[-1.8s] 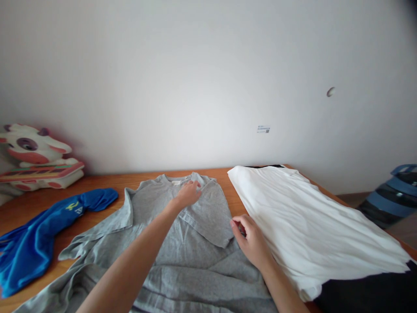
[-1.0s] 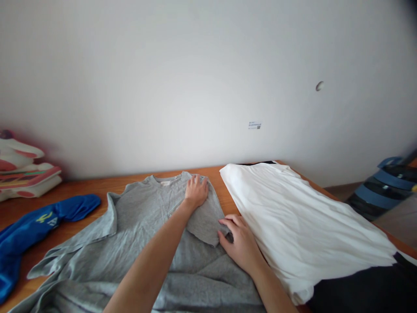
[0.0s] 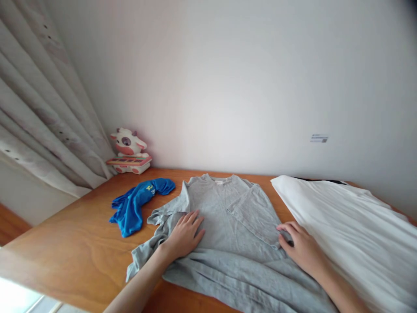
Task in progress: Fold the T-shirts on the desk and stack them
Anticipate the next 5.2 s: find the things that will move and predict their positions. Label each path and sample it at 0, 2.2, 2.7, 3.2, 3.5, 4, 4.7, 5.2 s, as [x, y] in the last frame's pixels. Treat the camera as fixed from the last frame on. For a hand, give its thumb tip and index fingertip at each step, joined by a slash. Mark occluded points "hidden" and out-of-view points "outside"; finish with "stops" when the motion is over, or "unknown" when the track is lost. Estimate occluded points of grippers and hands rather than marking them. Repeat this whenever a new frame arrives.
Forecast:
gray T-shirt: [218, 237] [213, 228] [214, 228] [210, 233] [208, 228] [215, 228] [209, 223] [199, 222]
left hand: [203, 229]/[205, 219] [182, 190]/[180, 187] [194, 190]/[193, 183] [148, 199]/[138, 199] [145, 190]/[139, 190] [151, 204]/[138, 202] [149, 206]/[141, 204] [148, 210]/[142, 213]
right hand: [282, 234]/[278, 231] [193, 210]/[193, 203] [193, 210]/[192, 204] [194, 210]/[191, 205] [195, 210]/[191, 204] [195, 209]/[193, 205] [180, 201]/[180, 200] [133, 199]/[137, 193]

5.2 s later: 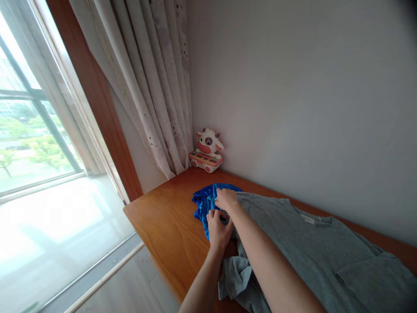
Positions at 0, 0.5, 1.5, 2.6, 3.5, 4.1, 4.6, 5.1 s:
gray T-shirt: [303, 274] [302, 281] [321, 301] stops
left hand: [228, 218]/[224, 220] [232, 218]/[229, 220] [286, 252]/[280, 244] [275, 216]/[264, 202] [281, 218]/[275, 210] [286, 235]/[276, 214] [311, 237]/[308, 233] [392, 254]/[369, 254]
right hand: [214, 199]/[217, 194] [225, 182]/[226, 182] [305, 240]/[301, 230] [301, 255]/[293, 244] [390, 297]/[368, 280] [349, 257]/[336, 254] outside/[405, 290] outside

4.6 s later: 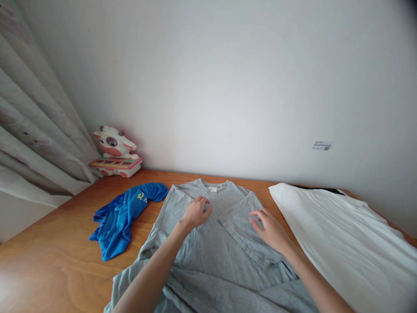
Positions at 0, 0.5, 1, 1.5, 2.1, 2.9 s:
left hand: [209, 207]/[209, 204] [252, 194]/[245, 200] [259, 199]/[254, 193] [257, 205]/[252, 193] [197, 236]/[195, 216] [198, 237]/[197, 215]
right hand: [252, 218]/[250, 216] [274, 266]/[267, 257] [276, 266]/[268, 257] [275, 265]/[268, 255] [272, 269]/[270, 259] [225, 232]/[226, 216]

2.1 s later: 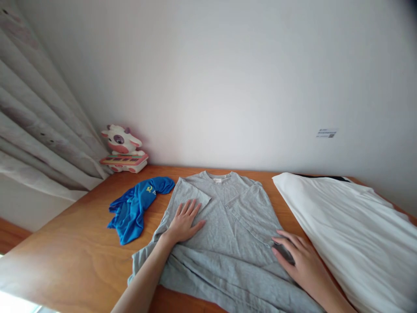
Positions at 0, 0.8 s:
right hand: [275, 250]/[273, 242] [230, 219]/[231, 205]

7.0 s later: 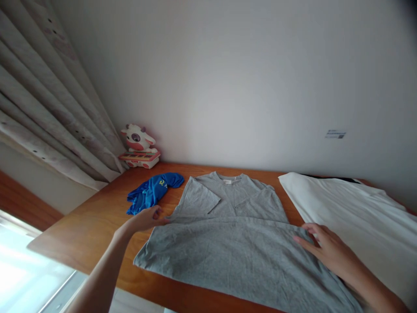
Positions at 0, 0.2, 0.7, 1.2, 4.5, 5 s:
gray T-shirt: [231, 239] [231, 239] [233, 239] [231, 236] [229, 229] [228, 229]
left hand: [167, 221]/[161, 218] [167, 226]/[167, 217] [160, 231]/[166, 226] [166, 203]/[162, 206] [169, 178]/[165, 178] [178, 178]/[173, 176]
right hand: [299, 240]/[304, 233] [291, 230]/[292, 224] [297, 231]/[302, 235] [300, 226]/[308, 234] [305, 202]/[306, 192] [290, 195]/[293, 196]

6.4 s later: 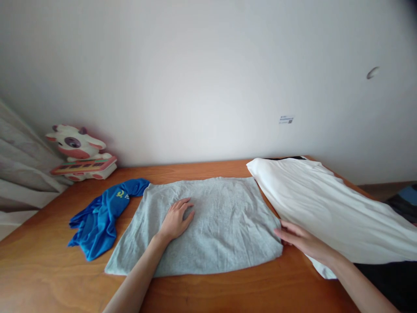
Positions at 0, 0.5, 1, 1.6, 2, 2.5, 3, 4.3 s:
gray T-shirt: [202, 224] [203, 224] [201, 224] [201, 224] [202, 225] [199, 235] stops
left hand: [192, 212]/[193, 206] [205, 222]/[206, 217] [242, 247]/[246, 243] [238, 233]/[235, 236] [238, 238]/[235, 242] [224, 235]/[228, 232] [170, 244]/[167, 219] [187, 220]/[189, 211]
right hand: [275, 227]/[280, 235] [280, 220]/[298, 234] [288, 249]/[281, 248] [273, 221]/[273, 223] [281, 231]/[289, 237] [295, 237]/[303, 239] [234, 240]/[238, 218] [210, 221]/[211, 208]

